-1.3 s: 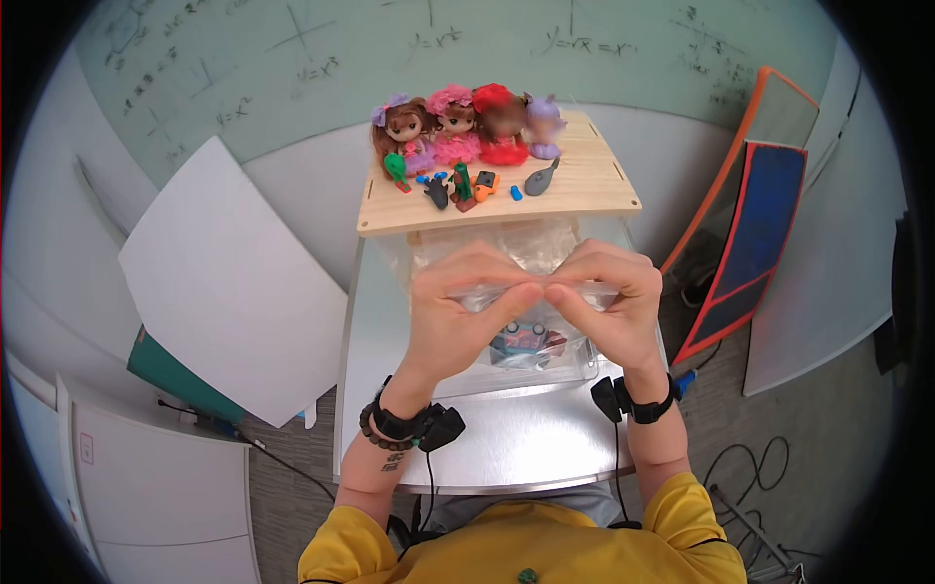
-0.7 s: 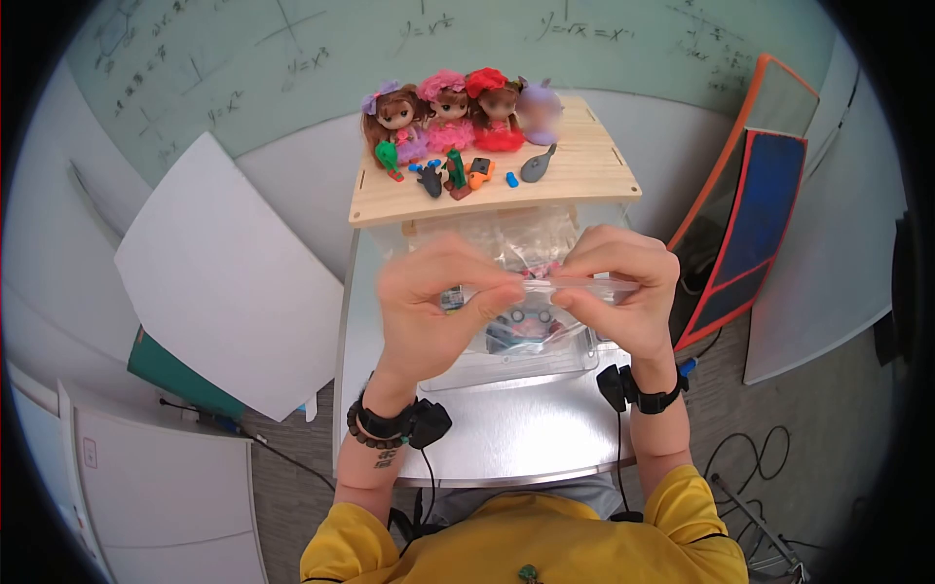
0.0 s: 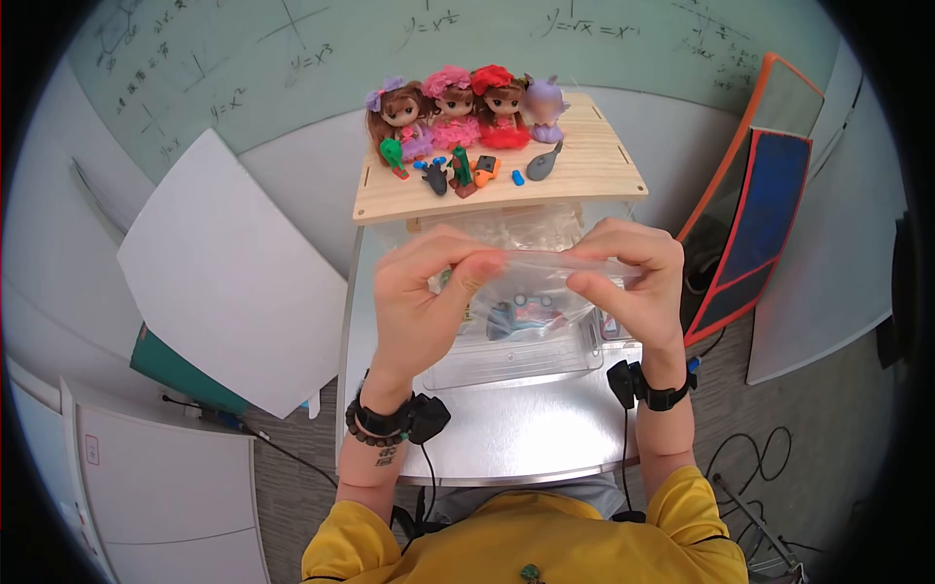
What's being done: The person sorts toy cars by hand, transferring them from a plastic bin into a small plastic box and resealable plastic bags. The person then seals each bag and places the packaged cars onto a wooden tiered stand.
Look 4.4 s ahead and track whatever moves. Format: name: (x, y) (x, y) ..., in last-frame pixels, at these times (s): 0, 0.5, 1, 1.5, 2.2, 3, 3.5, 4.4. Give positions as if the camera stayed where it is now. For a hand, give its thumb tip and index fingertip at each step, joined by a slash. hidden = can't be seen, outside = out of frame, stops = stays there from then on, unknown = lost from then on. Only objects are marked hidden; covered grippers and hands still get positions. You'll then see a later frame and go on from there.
clear resealable bag with toy cars: (529, 299) (536, 298) (538, 309) (537, 313) (533, 320) (529, 312) (529, 304) (545, 297)
left hand: (498, 261)/(499, 256) (499, 268)/(501, 254) (511, 280)/(511, 265) (526, 282)/(524, 270) (536, 288)/(535, 279) (525, 272)/(523, 270) (510, 266)/(501, 262) (493, 253)/(492, 244)
right hand: (567, 281)/(568, 259) (567, 275)/(569, 267) (565, 286)/(569, 274) (557, 288)/(562, 275) (546, 299)/(546, 283) (555, 276)/(555, 271) (584, 270)/(602, 266) (611, 271)/(621, 263)

